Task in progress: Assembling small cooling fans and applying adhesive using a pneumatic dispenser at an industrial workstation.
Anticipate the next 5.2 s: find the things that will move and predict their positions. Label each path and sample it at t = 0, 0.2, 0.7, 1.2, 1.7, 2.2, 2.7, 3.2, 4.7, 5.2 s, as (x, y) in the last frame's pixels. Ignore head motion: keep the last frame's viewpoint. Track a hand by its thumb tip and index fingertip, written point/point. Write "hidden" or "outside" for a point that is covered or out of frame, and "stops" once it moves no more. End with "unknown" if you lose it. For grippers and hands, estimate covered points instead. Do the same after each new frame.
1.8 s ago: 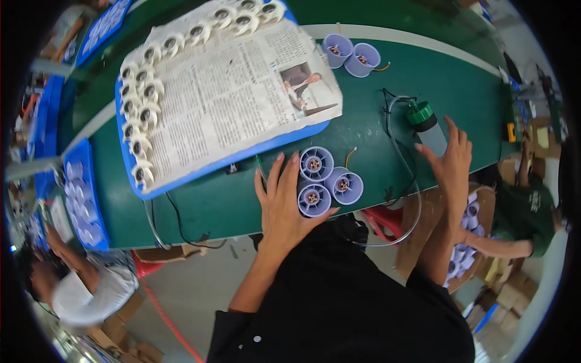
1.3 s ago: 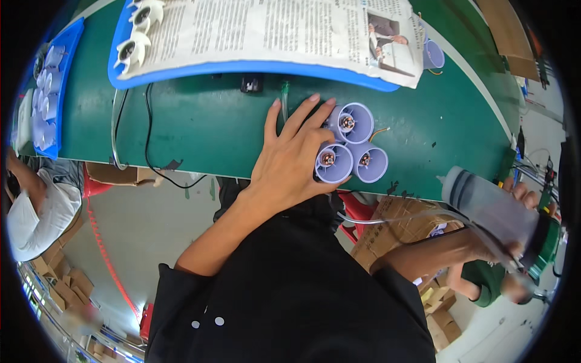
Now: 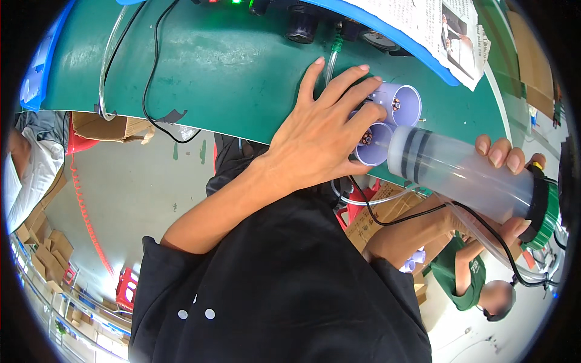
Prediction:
lavender fan housing: (372, 143) (371, 144) (370, 143) (365, 142) (366, 141) (365, 142) (365, 141) (365, 141) (359, 139) (336, 142)
adhesive dispenser syringe with green cap: (472, 177) (469, 179) (469, 181) (490, 167) (487, 155) (488, 157) (479, 207) (474, 196) (486, 216) (460, 165)
left hand: (364, 161)/(377, 117) (359, 163)/(376, 118) (360, 160)/(375, 115) (358, 160)/(386, 123) (358, 160)/(388, 122) (360, 159)/(387, 118) (354, 161)/(399, 144) (356, 158)/(400, 146) (350, 161)/(397, 141) (350, 163)/(347, 108)
right hand: (514, 259)/(540, 158) (513, 267)/(543, 163) (509, 270)/(547, 161) (528, 240)/(542, 173) (532, 224)/(545, 151) (531, 228)/(551, 152) (503, 292)/(535, 212) (504, 267)/(530, 200) (508, 280)/(530, 231) (455, 140)/(476, 144)

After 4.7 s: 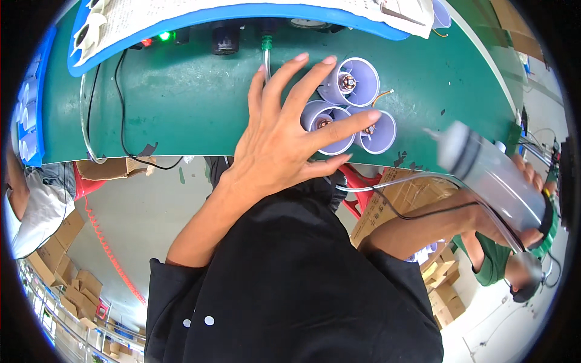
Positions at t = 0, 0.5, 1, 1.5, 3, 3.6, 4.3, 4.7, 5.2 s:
lavender fan housing: (329, 128) (292, 138) (267, 94) (264, 94) (281, 110) (245, 102) (48, 127) (38, 138) (23, 144)
adhesive dispenser syringe with green cap: (495, 181) (458, 131) stops
white fan impeller: hidden hidden outside outside (281, 110) (237, 104) (51, 119) (39, 134) hidden
left hand: (329, 152)/(367, 121) (320, 155)/(285, 102) (300, 119)/(250, 59) (294, 116)/(250, 64) (302, 136)/(275, 76) (274, 131)/(250, 105) (64, 114)/(43, 121) (44, 130)/(31, 139) (107, 95)/(100, 87)
right hand: (530, 251)/(546, 189) (446, 106)/(470, 104) (475, 40)/(486, 26) outside (334, 121)/(355, 130) (409, 117)/(410, 147) (447, 125)/(427, 144) (437, 124)/(417, 143) outside

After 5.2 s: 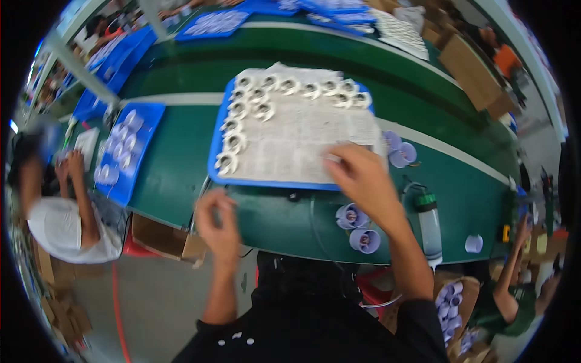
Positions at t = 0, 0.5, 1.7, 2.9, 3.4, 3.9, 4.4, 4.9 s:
lavender fan housing: (351, 216) (351, 216) (340, 224) (338, 226) (241, 200) (106, 189) (115, 183) (115, 183)
lavender fan housing: (365, 240) (365, 240) (365, 240) (360, 241) (374, 228) (370, 224) (345, 228) (349, 234)
white fan impeller: (263, 110) hidden (341, 224) (338, 224) (237, 199) (104, 187) (111, 182) (111, 182)
white fan impeller: (259, 95) (259, 95) (259, 95) (259, 95) (259, 95) (259, 95) (259, 95) (292, 130)
left hand: (224, 201)/(220, 194) (347, 239)/(341, 199) (344, 237)/(342, 205) (343, 238)/(334, 207) (252, 206)/(216, 184) (112, 184)/(89, 188) (346, 253)/(332, 219) (352, 246)/(344, 217)
right hand: (328, 167)/(328, 155) (270, 128)/(269, 128) (353, 221)/(356, 215) (349, 255)/(358, 218) (374, 236)/(388, 212) (364, 236)/(382, 212) (314, 149)/(309, 132) (268, 115)/(268, 114)

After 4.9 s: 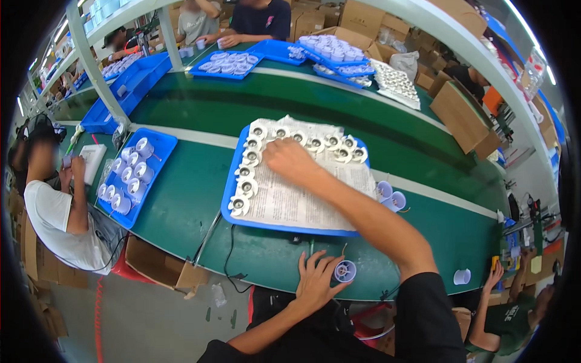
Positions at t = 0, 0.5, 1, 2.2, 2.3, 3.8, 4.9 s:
lavender fan housing: (344, 270) (340, 271) (341, 275) (166, 216) (153, 213) hidden hidden
white fan impeller: (298, 176) (333, 218) (342, 272) (163, 215) (150, 212) hidden hidden
left hand: (346, 281)/(340, 255) (341, 283)/(338, 257) (339, 287)/(340, 259) (178, 222)/(155, 211) (161, 213)/(142, 205) (287, 260)/(283, 269) (291, 275)/(286, 287)
right hand: (276, 160)/(276, 159) (345, 232)/(344, 226) (352, 271)/(353, 270) (372, 258)/(372, 269) (373, 258)/(373, 269) (352, 261)/(354, 268) (360, 265)/(362, 273)

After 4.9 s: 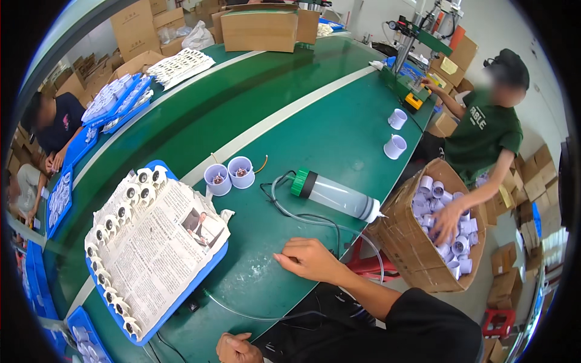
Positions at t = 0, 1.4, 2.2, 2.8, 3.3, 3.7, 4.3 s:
adhesive dispenser syringe with green cap: (337, 196) (337, 196) (337, 196) (337, 190) (330, 181) (294, 237) (301, 232)
lavender fan housing: (395, 147) (396, 127) (259, 300) (267, 296) (267, 293) stops
lavender fan housing: (398, 119) (392, 116) (283, 282) (279, 277) stops
left hand: (229, 338)/(246, 341) (237, 322)/(249, 328) (275, 305)/(233, 286) (283, 305)/(246, 284) (279, 302)/(250, 286) (284, 300)/(250, 282) (284, 300)/(251, 281)
right hand: (277, 259)/(291, 261) (391, 119)/(397, 115) (298, 295)/(275, 272) (319, 195)/(320, 161) (397, 147)/(318, 102) (359, 229)/(263, 169) (359, 214)/(280, 181)

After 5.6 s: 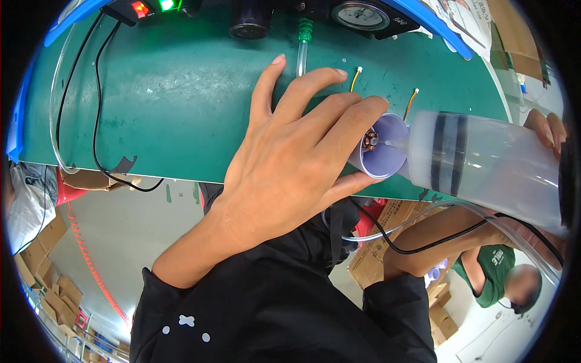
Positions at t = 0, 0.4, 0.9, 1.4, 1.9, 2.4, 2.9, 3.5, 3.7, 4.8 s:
adhesive dispenser syringe with green cap: (495, 165) (494, 164) (509, 198) (504, 192) (501, 194) (503, 196) (513, 216) (548, 223) (547, 211) (462, 150)
lavender fan housing: (379, 145) (382, 143) (367, 140) (366, 140) (368, 140) (366, 141) (344, 134) (344, 134) (344, 134) (342, 141)
left hand: (356, 173)/(378, 110) (356, 171)/(378, 107) (343, 156)/(392, 152) (342, 156)/(394, 153) (344, 158)/(396, 155) (340, 157)/(396, 155) (337, 169)/(390, 134) (325, 168)/(349, 104) (328, 168)/(339, 89) (332, 166)/(345, 100)
right hand: (548, 249)/(556, 175) (549, 257)/(561, 189) unknown

